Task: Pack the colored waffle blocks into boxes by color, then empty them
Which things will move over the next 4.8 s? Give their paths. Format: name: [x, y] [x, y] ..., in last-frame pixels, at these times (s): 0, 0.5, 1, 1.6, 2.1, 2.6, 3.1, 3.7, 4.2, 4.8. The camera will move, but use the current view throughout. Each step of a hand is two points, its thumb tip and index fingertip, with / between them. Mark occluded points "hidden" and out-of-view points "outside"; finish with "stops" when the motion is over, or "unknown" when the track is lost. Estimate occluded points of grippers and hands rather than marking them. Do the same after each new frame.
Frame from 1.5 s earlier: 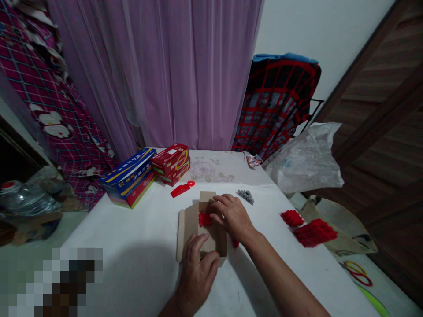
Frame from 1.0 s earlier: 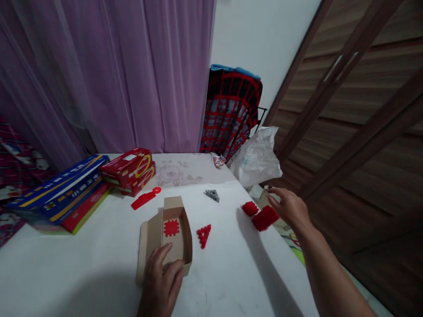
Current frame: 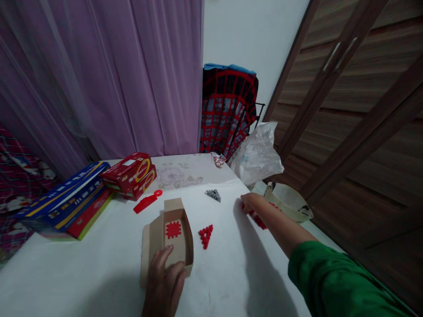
small stack of red waffle blocks: [245, 207] [226, 227] [234, 230] [232, 228] [215, 227] [162, 232] [182, 220] stops
left hand: [176, 272]/[181, 266] [175, 266]/[179, 265] [228, 253]/[232, 227] [231, 241]/[231, 225] [217, 244]/[211, 225] [166, 248]/[163, 230] [184, 236]/[179, 217] [168, 221]/[171, 216] [170, 234]/[173, 226] [263, 232]/[266, 201]
right hand: [241, 205]/[240, 201] [229, 238]/[222, 222] [256, 237]/[254, 241] [257, 235]/[254, 240] [256, 237]/[254, 239] [254, 239]/[253, 241] [252, 239]/[252, 241] [260, 236]/[260, 235] [257, 221]/[277, 208] [258, 222]/[275, 209]

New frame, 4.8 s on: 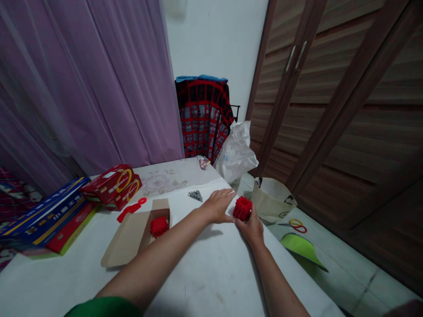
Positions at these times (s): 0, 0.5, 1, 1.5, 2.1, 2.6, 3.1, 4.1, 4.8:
large stack of red waffle blocks: [243, 209] [245, 210] [245, 211] [242, 213] [243, 214] [243, 214] [243, 214] [213, 233] [211, 235]
bunch of red waffle blocks: hidden hidden hidden [211, 199] [160, 236] [159, 247] stops
left hand: [233, 224]/[236, 195] [241, 217]/[245, 203] [242, 216]/[245, 205] [212, 211]/[210, 199] [158, 251]/[155, 239] [157, 254]/[159, 239] [150, 245]/[153, 247] [215, 245]/[212, 230] [175, 225]/[172, 211]
right hand: [237, 217]/[252, 202] [239, 216]/[252, 203] [239, 217]/[251, 203] [238, 218]/[252, 206] [237, 219]/[252, 206] [237, 220]/[252, 206] [235, 219]/[250, 205] [211, 243]/[215, 213] [221, 236]/[223, 213]

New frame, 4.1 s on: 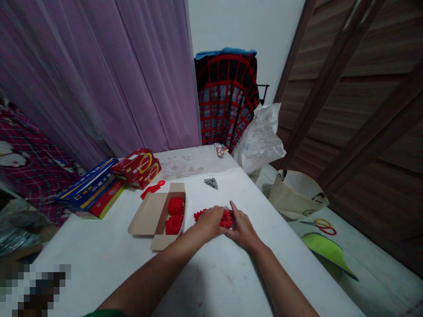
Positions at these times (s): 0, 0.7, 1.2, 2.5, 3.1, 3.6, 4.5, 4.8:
large stack of red waffle blocks: [226, 219] [224, 221] [224, 221] [222, 220] [228, 225] [178, 203] [176, 209] [176, 209]
bunch of red waffle blocks: hidden [184, 198] [177, 202] [175, 206] [175, 206] hidden hidden hidden
left hand: [227, 231]/[225, 216] [189, 208]/[187, 194] [177, 210]/[176, 197] [201, 234]/[205, 222] [230, 235]/[228, 222] [178, 209]/[175, 199] [170, 233]/[176, 214] [169, 231]/[174, 220]
right hand: [224, 229]/[229, 201] [234, 223]/[238, 202] [234, 223]/[238, 202] [225, 227]/[225, 204] [239, 226]/[237, 210] [238, 224]/[235, 212] stops

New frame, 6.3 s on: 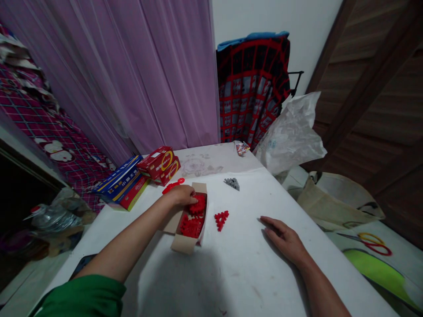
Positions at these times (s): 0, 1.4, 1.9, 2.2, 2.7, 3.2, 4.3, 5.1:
red triangular waffle block: [221, 219] [221, 219] [221, 219] [221, 219] [221, 219] [221, 219] [218, 222] [189, 209]
left hand: [196, 202]/[193, 200] [200, 216]/[197, 213] [195, 211]/[196, 214] [194, 207]/[197, 209] [199, 203]/[196, 206] [196, 214]/[200, 206] [159, 214]/[164, 208] [151, 223]/[150, 211]
right hand: [266, 229]/[261, 220] [266, 230]/[261, 220] [265, 230]/[261, 221] [266, 230]/[261, 221] [266, 230]/[261, 221] [266, 229]/[261, 221] [226, 224]/[219, 218] [198, 217]/[200, 211]

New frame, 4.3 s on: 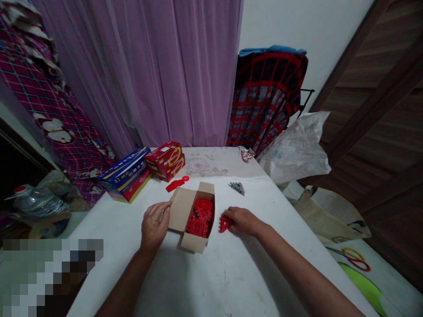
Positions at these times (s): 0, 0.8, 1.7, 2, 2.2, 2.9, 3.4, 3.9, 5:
red triangular waffle block: [225, 223] [202, 208] [205, 204] [207, 202] [205, 205] [204, 206] [205, 204] [209, 209] [209, 209]
left hand: [168, 208]/[172, 203] [157, 217]/[156, 205] [157, 216]/[158, 204] [156, 216]/[157, 205] [156, 216]/[157, 205] [157, 216]/[157, 205] [157, 215]/[158, 204] [156, 215]/[159, 205] [175, 224]/[178, 221]
right hand: [231, 226]/[223, 219] [205, 215]/[207, 210] [204, 208]/[207, 203] [205, 206]/[208, 200] [204, 210]/[206, 201] [205, 203]/[203, 198] [207, 199]/[207, 199] [219, 193]/[217, 193] [231, 213]/[224, 220]

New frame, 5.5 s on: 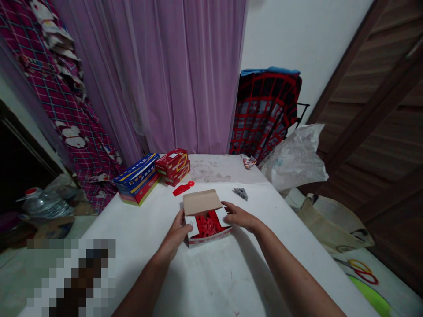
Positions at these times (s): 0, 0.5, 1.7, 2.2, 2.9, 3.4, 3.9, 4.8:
left hand: [191, 228]/[189, 207] [191, 229]/[188, 207] [189, 220]/[193, 212] [189, 235]/[197, 224] [192, 233]/[199, 224] [197, 245]/[203, 233] [195, 237]/[200, 226] [194, 239]/[190, 210]
right hand: [226, 221]/[216, 204] [223, 201]/[221, 192] [227, 217]/[220, 211] [231, 224]/[220, 217] [230, 226]/[220, 218] [230, 235]/[222, 223] [233, 229]/[226, 213] [225, 235]/[225, 206]

